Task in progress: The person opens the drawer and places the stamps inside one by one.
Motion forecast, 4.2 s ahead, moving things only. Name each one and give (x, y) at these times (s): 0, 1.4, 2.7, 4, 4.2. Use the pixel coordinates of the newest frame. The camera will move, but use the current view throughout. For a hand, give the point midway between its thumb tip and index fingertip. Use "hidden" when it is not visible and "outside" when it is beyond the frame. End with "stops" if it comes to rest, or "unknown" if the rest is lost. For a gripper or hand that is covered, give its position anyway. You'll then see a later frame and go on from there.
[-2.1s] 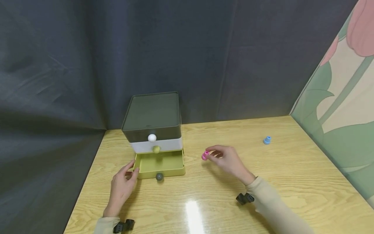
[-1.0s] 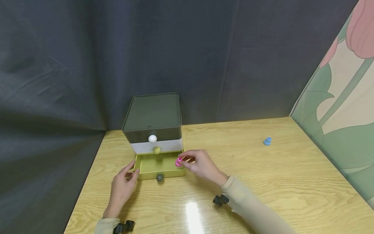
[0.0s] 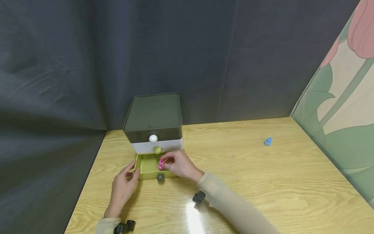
pink stamp: (161, 165) (153, 167) stops
right hand: (164, 164) (156, 166) (161, 163) (178, 158) (181, 157)

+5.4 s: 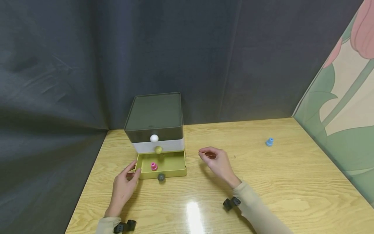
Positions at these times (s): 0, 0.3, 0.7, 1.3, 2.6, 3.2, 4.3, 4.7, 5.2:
blue stamp: (269, 142) (269, 142) (269, 142) (269, 142) (269, 142) (269, 142) (265, 141) (259, 141) (248, 144)
right hand: (203, 153) (212, 150) (220, 149) (238, 145) (270, 139) (274, 138) (270, 139) (264, 139) (255, 142)

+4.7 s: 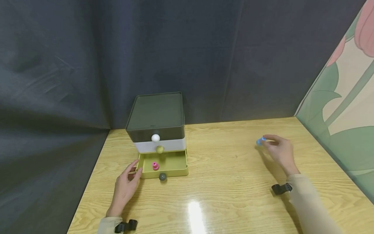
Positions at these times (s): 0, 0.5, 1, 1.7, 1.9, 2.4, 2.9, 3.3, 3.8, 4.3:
blue stamp: (261, 141) (250, 144) (238, 147) (223, 151) (216, 153) (203, 155) (192, 157) (181, 159) (171, 161) hidden
right hand: (266, 139) (256, 141) (244, 145) (227, 150) (221, 152) (207, 154) (196, 157) (183, 158) (174, 160) unknown

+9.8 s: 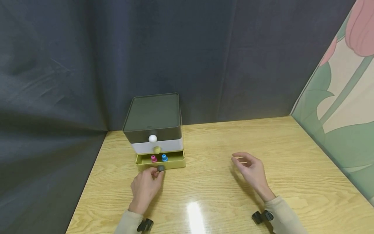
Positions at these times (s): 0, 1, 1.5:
left hand: (165, 172) (165, 163) unknown

